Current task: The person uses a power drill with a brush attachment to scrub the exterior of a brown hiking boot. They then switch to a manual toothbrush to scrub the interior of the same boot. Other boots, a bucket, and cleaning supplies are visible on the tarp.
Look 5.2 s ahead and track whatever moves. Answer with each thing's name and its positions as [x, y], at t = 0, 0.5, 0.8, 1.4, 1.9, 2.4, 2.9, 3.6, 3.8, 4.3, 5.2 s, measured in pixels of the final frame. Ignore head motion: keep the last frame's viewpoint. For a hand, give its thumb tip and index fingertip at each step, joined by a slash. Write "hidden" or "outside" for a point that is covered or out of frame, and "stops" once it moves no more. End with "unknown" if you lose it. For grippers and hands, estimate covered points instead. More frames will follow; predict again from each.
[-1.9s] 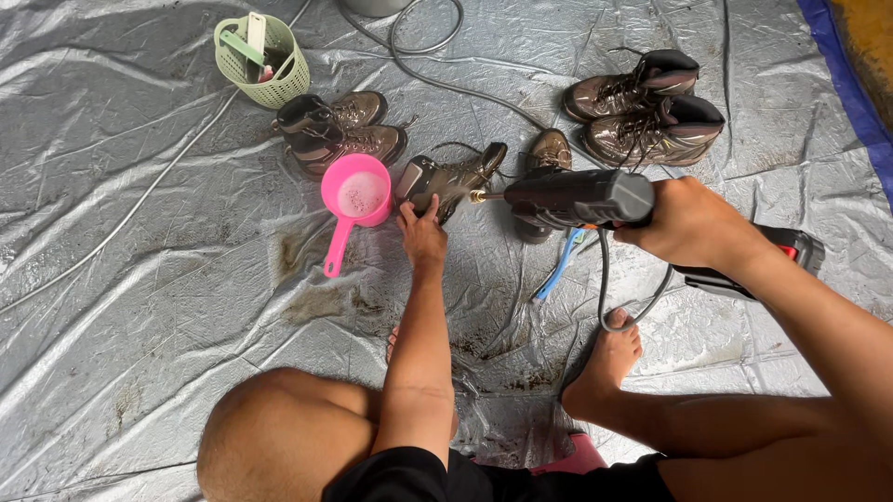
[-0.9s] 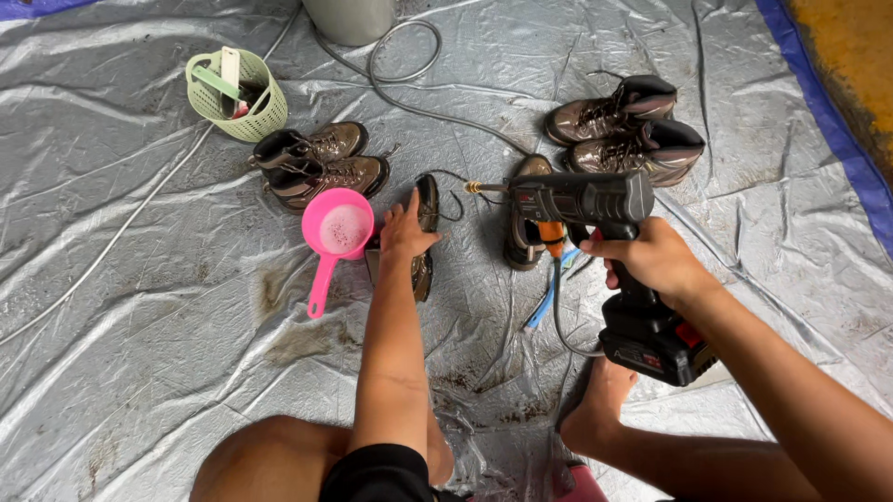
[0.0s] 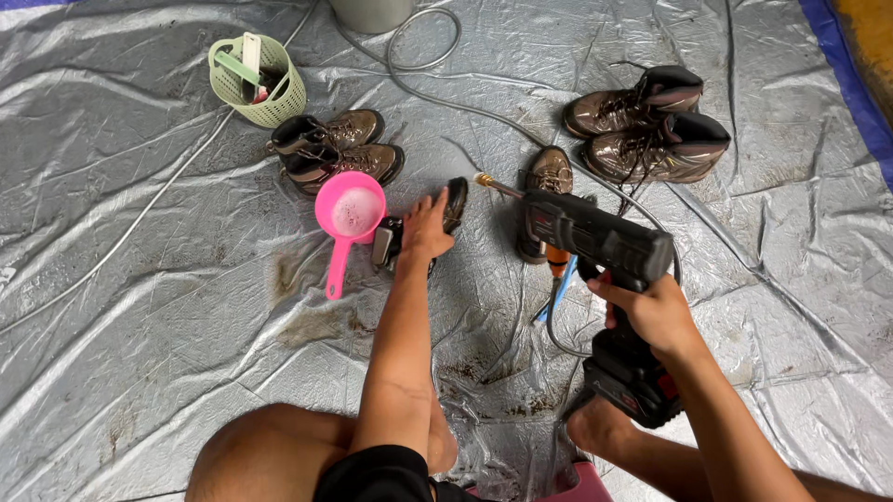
black cordless pressure washer gun: [614, 272] [625, 277] [624, 277] [628, 256] [643, 283] [647, 289] [641, 286] [641, 290] [642, 288] [620, 295] [611, 253]
left hand: [449, 236]/[444, 187] [456, 219]/[454, 171] [452, 220]/[450, 175] [456, 230]/[466, 186] [458, 221]/[469, 189] [459, 222]/[474, 193] [458, 223]/[474, 191] [451, 232]/[464, 195] [449, 231]/[467, 196] [446, 232]/[471, 200] [439, 235]/[471, 195]
right hand: [589, 287]/[593, 294] [602, 298]/[607, 300] [605, 302]/[607, 301] [607, 275]/[613, 280] [626, 304]/[628, 302] [638, 310]/[635, 303] [628, 312]/[628, 306] [624, 316]/[623, 312] [625, 313]/[626, 310] [607, 326]/[615, 332] [597, 285]/[628, 298]

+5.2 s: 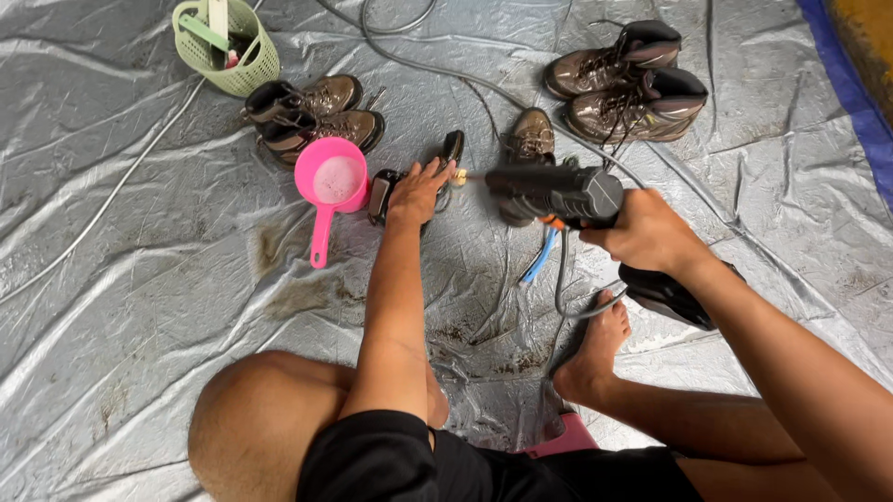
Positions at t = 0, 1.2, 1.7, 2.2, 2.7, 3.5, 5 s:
black cordless pressure washer gun: [586, 206] [559, 226] [565, 229] [565, 222] [551, 203] [582, 227] [577, 238]
brown hiking boot: [416, 187] [417, 188] [417, 190] [416, 187] [415, 197] [436, 164] [440, 133]
left hand: [422, 204]/[452, 163] [429, 210]/[455, 166] [426, 213]/[453, 166] [434, 205]/[450, 160] [470, 173]/[448, 173] [424, 177]/[414, 203] [435, 171]/[412, 171]
right hand: [573, 239]/[603, 251] [562, 256]/[586, 253] [566, 256]/[591, 256] [567, 252]/[587, 244] [539, 233]/[560, 232] [576, 261]/[597, 267] [556, 262]/[566, 280]

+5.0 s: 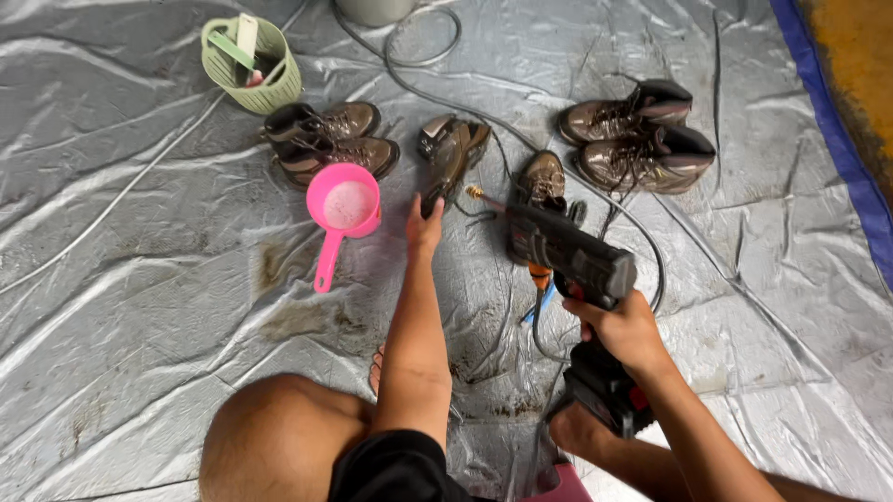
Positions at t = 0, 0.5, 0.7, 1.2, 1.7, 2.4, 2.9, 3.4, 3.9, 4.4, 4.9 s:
black cordless pressure washer gun: [586, 279] [567, 282] [571, 289] [558, 289] [536, 274] [573, 286] [598, 258] [600, 270] [594, 285] [610, 274] [609, 266]
left hand: [442, 196]/[419, 193] [417, 192]/[425, 201] [412, 192]/[423, 202] [399, 186]/[411, 195] [396, 188]/[412, 206] [399, 188]/[416, 208] [412, 191]/[420, 213] [420, 196]/[421, 201] [457, 189]/[449, 179] [442, 208]/[449, 186] [444, 210]/[448, 186]
right hand: [563, 301]/[572, 321] [550, 312]/[558, 318] [554, 319]/[562, 325] [547, 318]/[558, 326] [554, 307]/[550, 289] [598, 306]/[574, 287] [589, 294]/[611, 298] [578, 260]/[587, 271] [579, 281]/[583, 291] [590, 272]/[596, 277] [588, 286]/[593, 291]

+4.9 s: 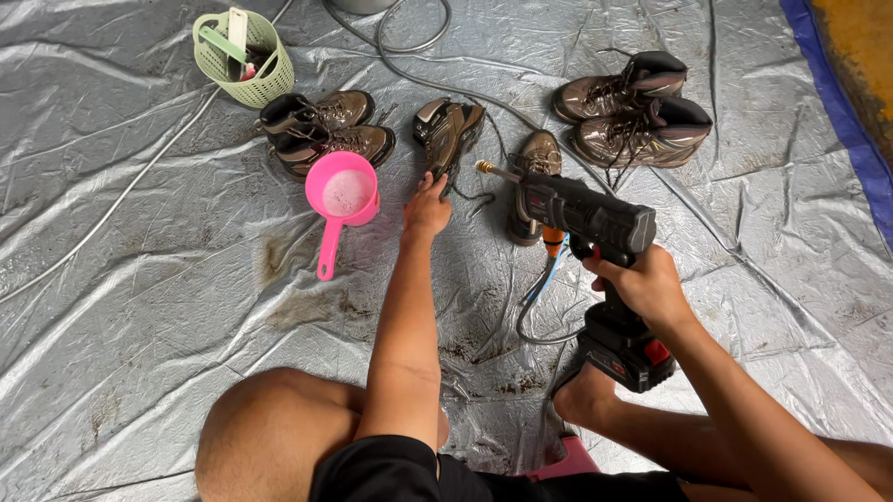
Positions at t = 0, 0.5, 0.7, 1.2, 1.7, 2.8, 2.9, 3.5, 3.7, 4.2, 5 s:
black cordless pressure washer gun: [607, 244] [594, 250] [597, 251] [608, 253] [618, 250] [605, 248] [601, 238] [649, 209] [649, 206] [639, 209] [624, 220]
brown hiking boot: [446, 141] [447, 139] [446, 139] [444, 139] [447, 140] [439, 172] stops
left hand: [443, 199]/[446, 175] [445, 202]/[446, 175] [445, 202]/[445, 175] [436, 197]/[433, 168] [434, 199]/[433, 168] [448, 214]/[457, 179] [449, 214]/[459, 178] [458, 215]/[458, 178] [460, 217]/[457, 179] [456, 216]/[456, 179] [450, 217]/[445, 183]
right hand: [586, 265]/[592, 269] [587, 275]/[590, 277] [589, 277]/[591, 282] [592, 278]/[597, 286] [607, 276]/[614, 296] [645, 281]/[618, 245] [639, 274]/[617, 237] [635, 230]/[640, 240] [631, 227]/[636, 231] [626, 230]/[629, 234] [625, 252]/[639, 229]

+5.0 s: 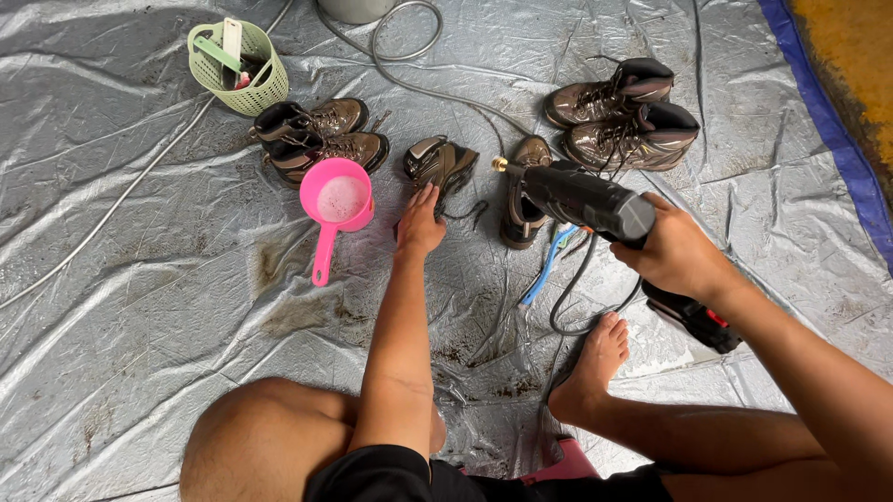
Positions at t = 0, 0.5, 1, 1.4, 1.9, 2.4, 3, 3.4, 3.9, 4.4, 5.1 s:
black cordless pressure washer gun: [611, 220] [583, 273] [591, 272] [589, 251] [583, 252] [574, 283] [578, 270] [585, 274] [590, 274] [588, 274] [582, 303]
left hand: [442, 221]/[436, 188] [438, 234]/[430, 193] [426, 233]/[429, 192] [441, 224]/[435, 193] [621, 269]/[603, 273] [491, 253]/[484, 247] [400, 224]/[407, 203] [398, 221]/[407, 202] [398, 221]/[407, 204] [400, 222]/[408, 203] [391, 228]/[383, 215]
right hand: [613, 252]/[627, 229] [613, 297]/[579, 265] [618, 298]/[593, 265] [622, 285]/[614, 255] [614, 300]/[607, 263] [593, 317]/[584, 290] [603, 304]/[594, 276] [616, 299]/[598, 275] [621, 298]/[603, 275] [622, 300]/[597, 271] [625, 337]/[586, 298]

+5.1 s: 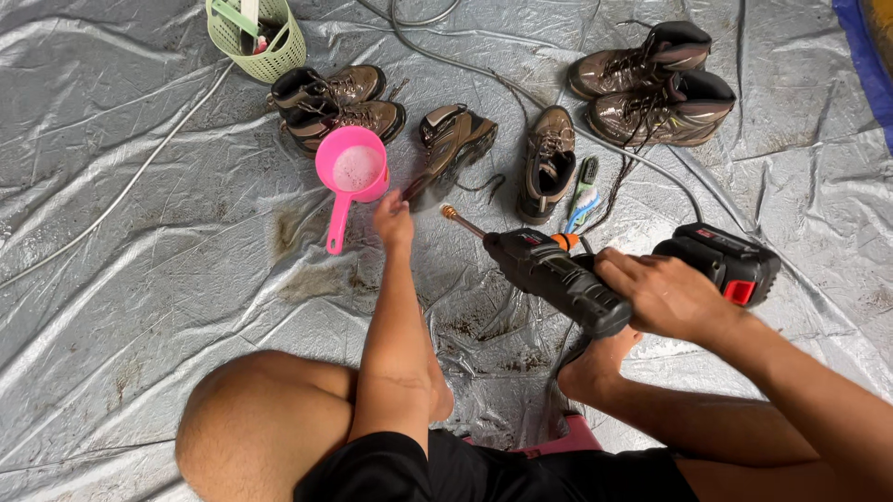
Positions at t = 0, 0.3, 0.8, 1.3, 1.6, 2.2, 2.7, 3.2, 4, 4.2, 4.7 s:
black cordless pressure washer gun: [600, 276] [592, 279] [586, 279] [579, 284] [581, 279] [633, 228] [714, 183] [836, 168] [684, 177] [632, 207] [610, 247]
gray water hose: [523, 92] [523, 92] [523, 92] [523, 92] [523, 92] [523, 92] [595, 268] [554, 120] [419, 184] [313, 279] [313, 286]
left hand: [409, 200]/[402, 186] [411, 203]/[404, 198] [411, 204]/[402, 199] [410, 202]/[402, 198] [409, 202]/[401, 197] [436, 192]/[427, 186] [637, 303]/[620, 310] outside/[594, 14] [189, 239]/[182, 241] [301, 218]/[284, 193] [535, 227]/[540, 232]
right hand: [643, 312]/[604, 271] [626, 315]/[595, 277] [618, 317]/[589, 274] [612, 317]/[591, 280] [622, 316]/[596, 277] [653, 263]/[656, 234] [685, 221]/[695, 231] [826, 242]/[828, 218] [675, 193]/[677, 186] [626, 210]/[629, 210] [595, 249]/[602, 250]

